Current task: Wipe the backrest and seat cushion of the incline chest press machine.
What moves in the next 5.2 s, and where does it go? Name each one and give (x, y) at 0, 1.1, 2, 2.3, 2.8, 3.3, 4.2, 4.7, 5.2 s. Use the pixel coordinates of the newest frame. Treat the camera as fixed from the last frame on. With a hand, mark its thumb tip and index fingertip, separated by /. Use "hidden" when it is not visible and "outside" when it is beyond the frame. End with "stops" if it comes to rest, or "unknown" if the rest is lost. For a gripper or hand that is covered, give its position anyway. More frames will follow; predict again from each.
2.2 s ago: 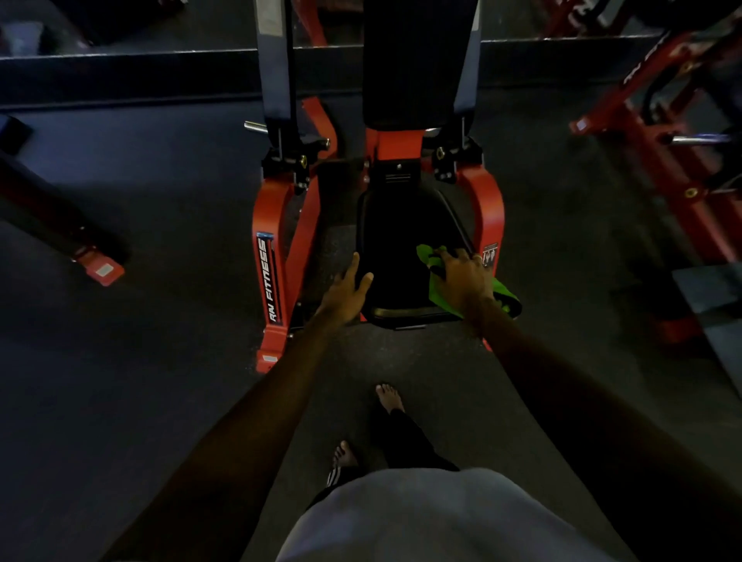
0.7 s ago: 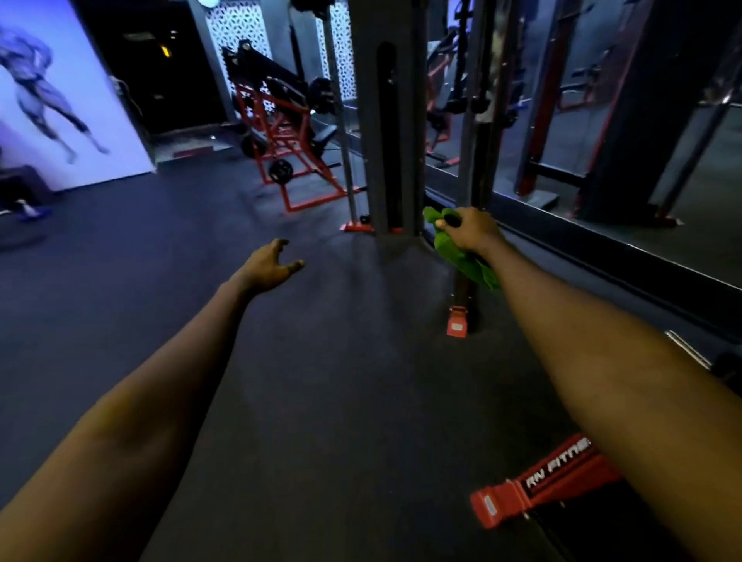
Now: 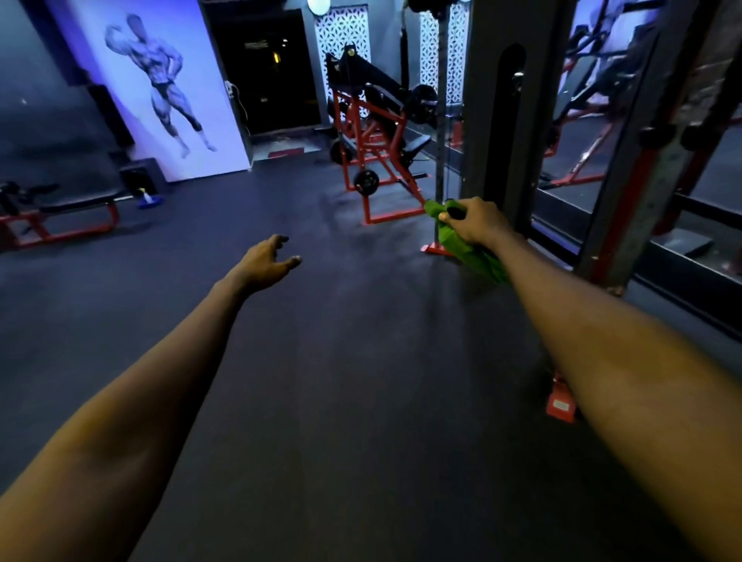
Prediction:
green cleaning cloth: (466, 246) (358, 158) (350, 125) (353, 117) (368, 110) (382, 101) (424, 88) (444, 83) (452, 84)
left hand: (302, 258)/(286, 240) (282, 168)/(277, 159) (300, 125)/(299, 120) (311, 119)/(310, 114) (329, 107)/(329, 103) (353, 96)/(356, 92) (399, 79)/(401, 75) (413, 75)/(413, 72) (415, 77)/(414, 74)
right hand: (437, 215)/(445, 213) (345, 146)/(351, 146) (343, 115)/(346, 117) (346, 108)/(350, 110) (363, 99)/(367, 101) (379, 92)/(382, 94) (422, 79)/(425, 81) (442, 75)/(444, 78) (449, 76)/(451, 78)

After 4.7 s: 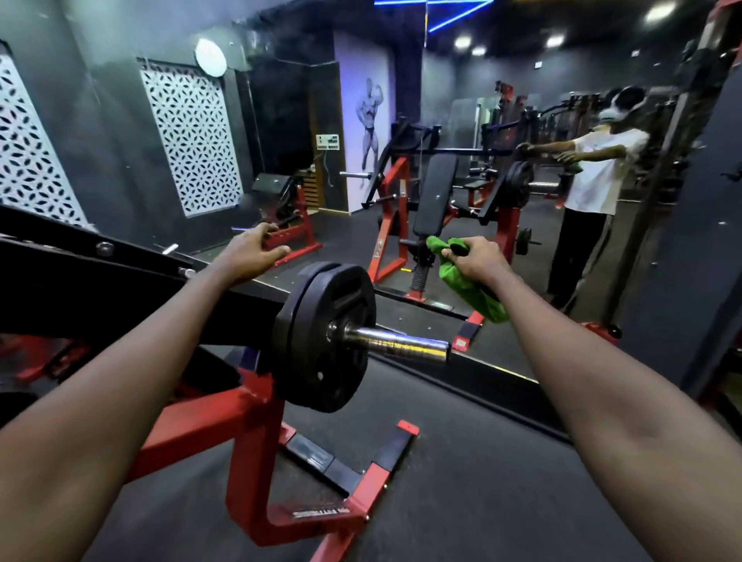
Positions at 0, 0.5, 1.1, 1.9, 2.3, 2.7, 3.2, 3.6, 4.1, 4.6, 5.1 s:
green cleaning cloth: (466, 282) (434, 256) (385, 232) (330, 226) (289, 226) (238, 234) (187, 239) (137, 254) (60, 257) (68, 257) (90, 272)
left hand: (290, 251)/(277, 233) (280, 242)/(266, 229) (261, 230)/(244, 221) (241, 233)/(215, 227) (207, 230)/(181, 224) (179, 248)/(150, 245) (168, 256)/(139, 258) (123, 262)/(90, 263) (57, 257)/(27, 258) (56, 253)/(31, 257) (60, 247)/(37, 251)
right hand: (446, 250)/(448, 255) (416, 232)/(418, 235) (368, 213)/(368, 216) (315, 212)/(310, 214) (274, 214)/(267, 215) (222, 223)/(216, 225) (172, 227)/(169, 233) (119, 241)/(115, 248) (56, 257)/(30, 243) (71, 262)/(39, 244) (96, 279)/(65, 260)

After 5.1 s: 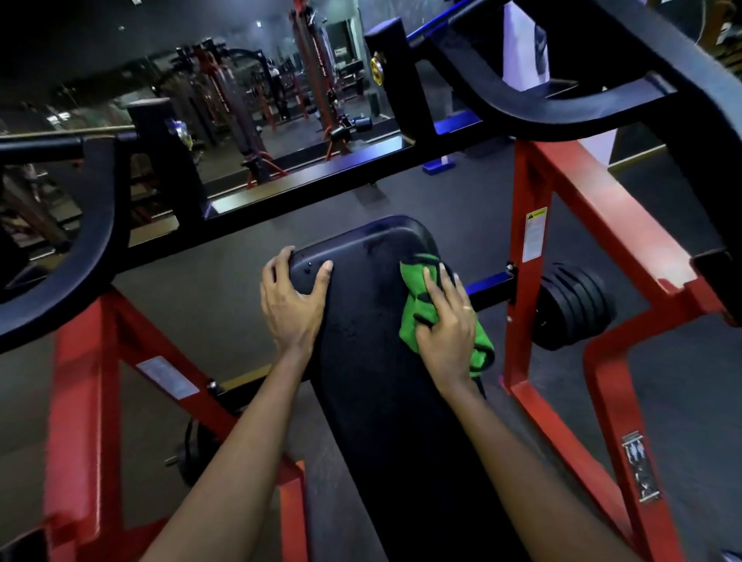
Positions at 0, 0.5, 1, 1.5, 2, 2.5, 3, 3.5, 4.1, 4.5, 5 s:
green cleaning cloth: (435, 315) (436, 296) (420, 272) (365, 276) (340, 294) (346, 282) (310, 295) (302, 323) (341, 276) (388, 261) (401, 261)
left hand: (325, 263)/(297, 250) (324, 263)/(296, 248) (316, 262)/(296, 250) (259, 259)/(294, 252) (252, 249)/(293, 252) (246, 253)/(291, 251) (242, 244)/(285, 244) (252, 237)/(299, 246) (297, 248)/(305, 247) (311, 259)/(308, 242) (316, 257)/(308, 244)
right hand: (430, 328)/(429, 274) (430, 310)/(435, 256) (397, 281)/(394, 227) (340, 275)/(332, 234) (337, 298)/(321, 249) (342, 282)/(330, 243) (296, 303)/(280, 269) (269, 323)/(271, 296) (332, 262)/(334, 233) (385, 233)/(400, 218) (393, 231)/(406, 216)

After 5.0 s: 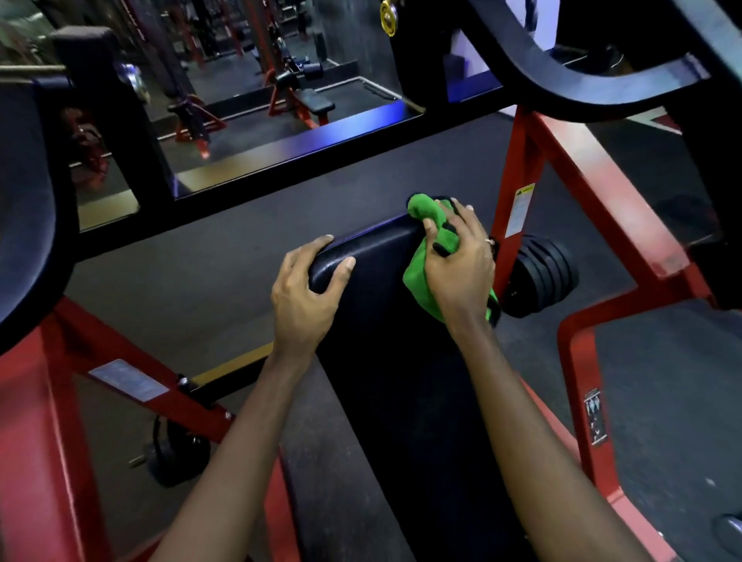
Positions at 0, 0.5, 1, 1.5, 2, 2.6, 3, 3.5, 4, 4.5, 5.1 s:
green cleaning cloth: (441, 260) (458, 272) (446, 298) (386, 379) (384, 403) (431, 386) (449, 326) (479, 354) (476, 321) (415, 275) (375, 335)
left hand: (348, 259)/(332, 240) (345, 260)/(333, 239) (345, 266)/(334, 239) (332, 275)/(329, 239) (333, 276)/(325, 243) (342, 303)/(289, 271) (341, 306)/(288, 280) (342, 305)/(289, 279) (342, 306)/(289, 274) (277, 301)/(286, 268) (251, 275)/(293, 272)
right hand: (434, 226)/(445, 207) (457, 235)/(469, 225) (440, 266)/(455, 247) (353, 392)/(331, 354) (361, 425)/(335, 384) (410, 390)/(426, 343) (450, 318)/(471, 285) (496, 322)/(492, 329) (483, 283)/(488, 278) (391, 263)/(384, 219) (352, 333)/(328, 293)

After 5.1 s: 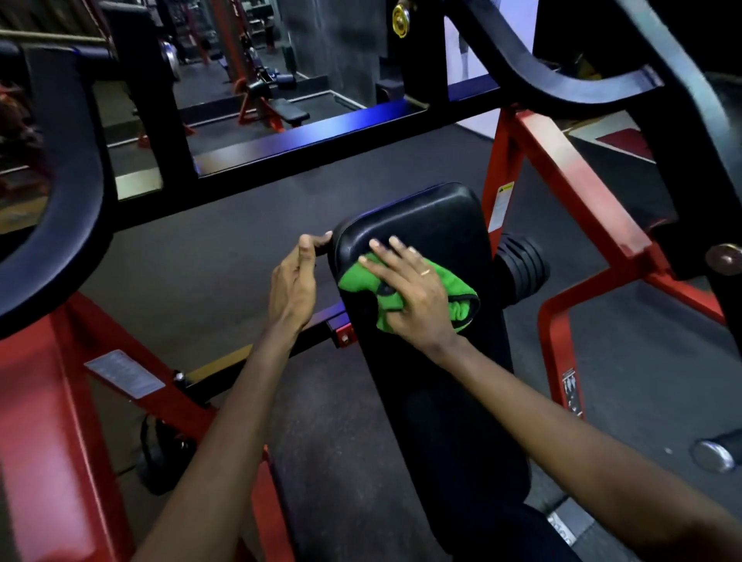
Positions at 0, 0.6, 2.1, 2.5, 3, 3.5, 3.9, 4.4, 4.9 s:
green cleaning cloth: (412, 292) (423, 378) (453, 410) (474, 390) (487, 334) (492, 316) (508, 398) (509, 417) (440, 398)
left hand: (302, 234)/(331, 239) (370, 290)/(323, 252) (380, 305)/(333, 277) (401, 320)/(339, 304) (401, 314)/(347, 303) (406, 312)/(352, 306) (406, 312)/(350, 306) (403, 314)/(346, 307) (406, 324)/(345, 307)
right hand: (388, 293)/(368, 255) (405, 374)/(420, 342) (448, 429)/(465, 382) (475, 414)/(489, 363) (488, 346)/(496, 301) (488, 312)/(499, 285) (508, 393)/(517, 377) (507, 410)/(522, 410) (432, 409)/(456, 384)

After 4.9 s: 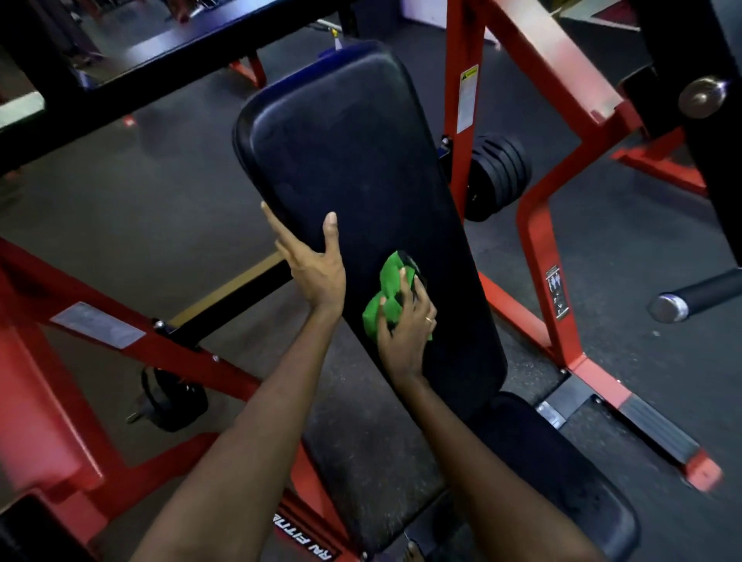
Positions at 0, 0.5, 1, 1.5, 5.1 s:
green cleaning cloth: (393, 294) (362, 354) (402, 393) (407, 341) (464, 349)
left hand: (333, 215)/(267, 206) (328, 227)/(264, 209) (329, 227)/(269, 212) (344, 241)/(282, 230) unknown
right hand: (386, 305)/(409, 278) (399, 346)/(378, 350) (420, 369)/(411, 381) (405, 339)/(431, 315) (464, 327)/(488, 322)

